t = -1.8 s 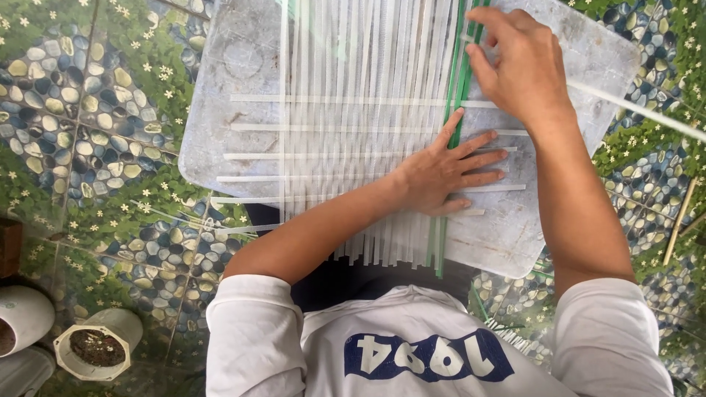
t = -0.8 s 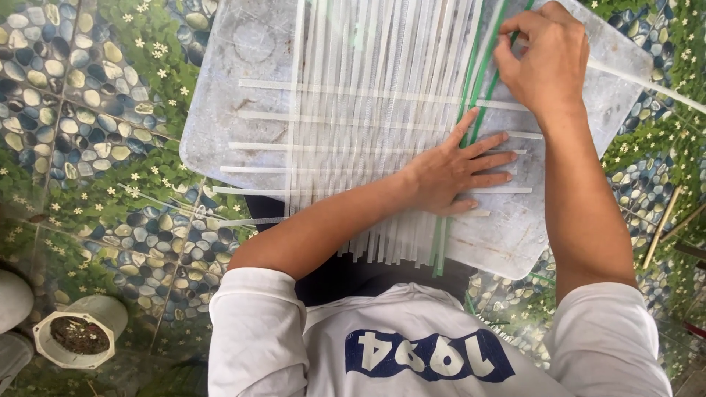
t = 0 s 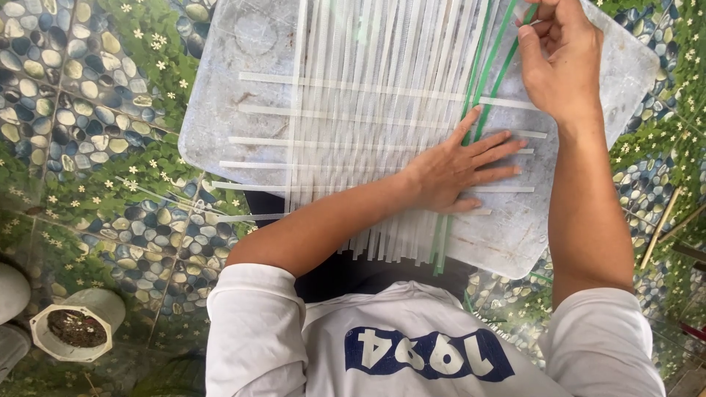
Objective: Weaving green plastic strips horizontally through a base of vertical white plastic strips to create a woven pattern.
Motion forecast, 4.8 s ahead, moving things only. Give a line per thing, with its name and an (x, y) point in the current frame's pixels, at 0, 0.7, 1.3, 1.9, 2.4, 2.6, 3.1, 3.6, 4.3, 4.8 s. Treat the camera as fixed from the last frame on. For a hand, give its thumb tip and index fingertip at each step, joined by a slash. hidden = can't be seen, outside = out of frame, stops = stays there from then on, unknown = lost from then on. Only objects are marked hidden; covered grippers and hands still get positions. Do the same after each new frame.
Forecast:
long loose white plastic strip: hidden hidden (595, 122) (583, 118) (579, 127) (580, 124) (577, 99) (584, 124) (578, 164) (561, 144)
green plastic strip: (478, 94) (478, 94) (478, 94) (478, 94) (478, 94) (478, 94) (472, 101) (477, 104) (481, 107) (481, 109)
right hand: (522, 30)/(524, 4) (516, 44)/(519, 35) (502, 86)/(521, 42) (486, 83)/(477, 66) (490, 72)/(485, 64) (492, 74)/(486, 62) (488, 72)/(482, 64) (493, 75)/(492, 66) (496, 73)/(514, 58) (510, 71)/(532, 44)

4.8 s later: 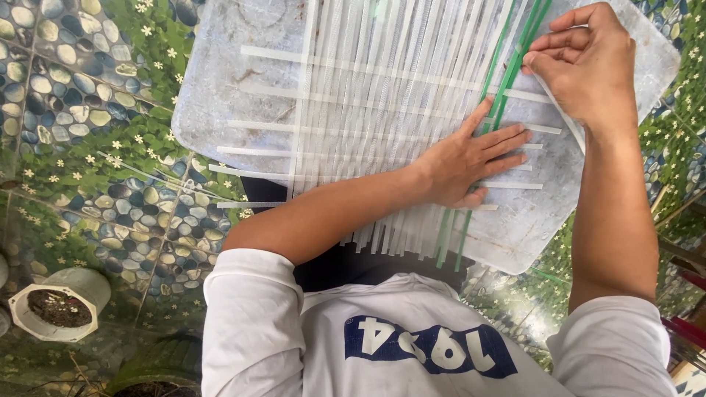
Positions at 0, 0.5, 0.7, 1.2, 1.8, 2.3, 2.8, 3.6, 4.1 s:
long loose white plastic strip: (579, 138) (543, 165) (543, 166) (544, 161) hidden hidden (549, 147) (548, 154) (564, 101)
right hand: (532, 58)/(558, 30) (532, 59)/(546, 39) (533, 55)/(539, 31) (523, 48)/(536, 22) (520, 37)/(522, 26) (523, 44)/(516, 34) (520, 42)/(527, 35) (536, 90)/(539, 73) (546, 76)/(543, 68)

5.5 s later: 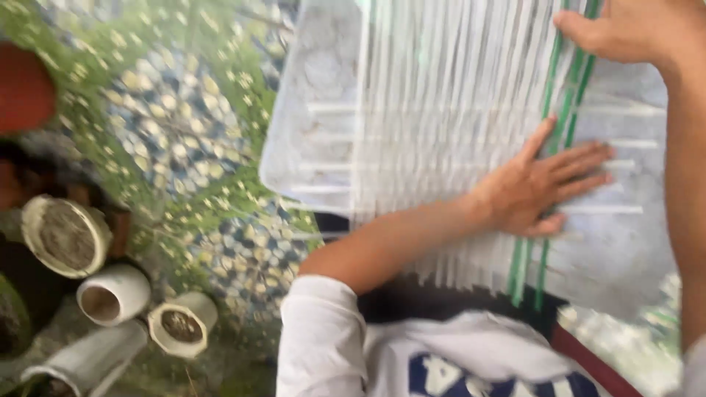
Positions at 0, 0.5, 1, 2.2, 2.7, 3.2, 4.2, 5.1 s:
translucent white plastic strip: hidden hidden hidden outside outside outside (633, 10) (632, 9)
left hand: (558, 214)/(609, 174) (622, 281)/(663, 225) (690, 330)/(702, 269) (609, 205)/(664, 150) (611, 177)/(664, 131) (601, 172)/(660, 125) stops
right hand: (571, 18)/(603, 16) (553, 94)/(550, 37) (558, 153)/(540, 113) (624, 21)/outside (629, 29)/outside (630, 16)/outside outside outside

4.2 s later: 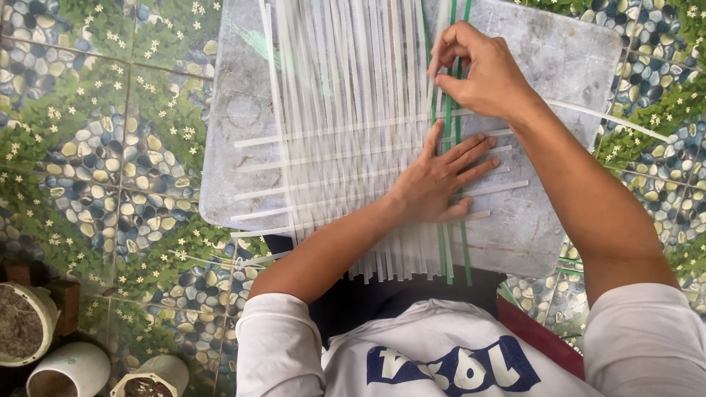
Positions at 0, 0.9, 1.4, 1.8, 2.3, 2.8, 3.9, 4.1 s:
long loose white plastic strip: (554, 104) (556, 48) (560, 62) (553, 85) (555, 92) (564, 89) (553, 98) (555, 98)
right hand: (439, 79)/(440, 58) (481, 61)/(471, 32) (487, 78)/(475, 73) (486, 91)/(470, 82) (494, 95)/(477, 85) (484, 83)/(471, 68) (446, 90)/(443, 81) (446, 90)/(442, 84)

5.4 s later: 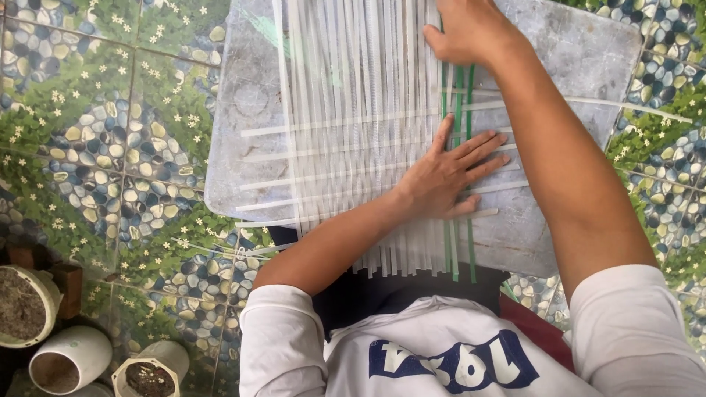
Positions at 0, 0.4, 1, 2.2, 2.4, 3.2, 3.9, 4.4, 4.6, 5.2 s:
long loose white plastic strip: (570, 99) (570, 99) (570, 99) (570, 99) (570, 99) (550, 100) (549, 103) (556, 107) (556, 103) (561, 82)
translucent white plastic strip: (439, 83) (445, 78) (438, 71) (435, 69) (438, 69) (438, 77) stops
right hand: (434, 27)/outside (435, 29)/(452, 6) (429, 7)/(433, 9) (444, 83)/(442, 49) (445, 83)/(445, 50) (532, 97)/(529, 85) (518, 106)/(518, 89) (544, 109)/(544, 91) (543, 104)/(544, 94) (543, 84)/(536, 77)

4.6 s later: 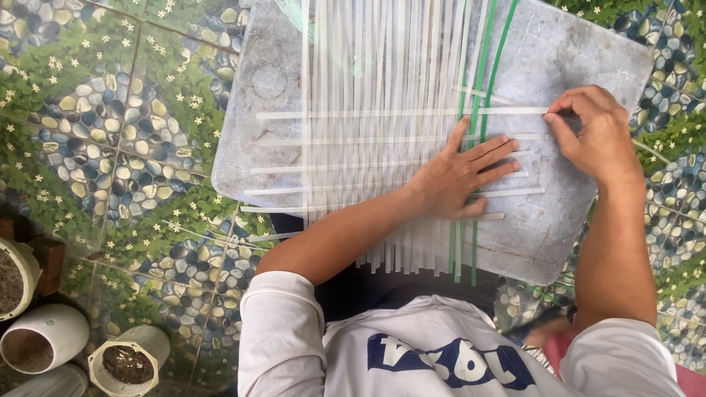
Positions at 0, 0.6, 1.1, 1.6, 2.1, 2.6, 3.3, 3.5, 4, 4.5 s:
long loose white plastic strip: (570, 116) (576, 96) (577, 98) (573, 97) (573, 97) (573, 97) (573, 97) (573, 97) (571, 97) (562, 97)
left hand: (486, 202)/(517, 163) (486, 202)/(517, 162) (485, 203)/(517, 163) (483, 204)/(516, 162) (482, 202)/(515, 161) (483, 203)/(514, 162) (484, 204)/(516, 162) (485, 202)/(515, 162) (482, 203)/(518, 161) (497, 185)/(459, 116)
right hand: (552, 117)/(554, 108) (553, 97)/(548, 91) (546, 84)/(541, 77) (454, 81)/(444, 67) (458, 77)/(439, 40) (466, 72)/(440, 53) (462, 83)/(442, 60) (474, 73)/(454, 50) (553, 95)/(551, 73) (542, 100)/(541, 83)

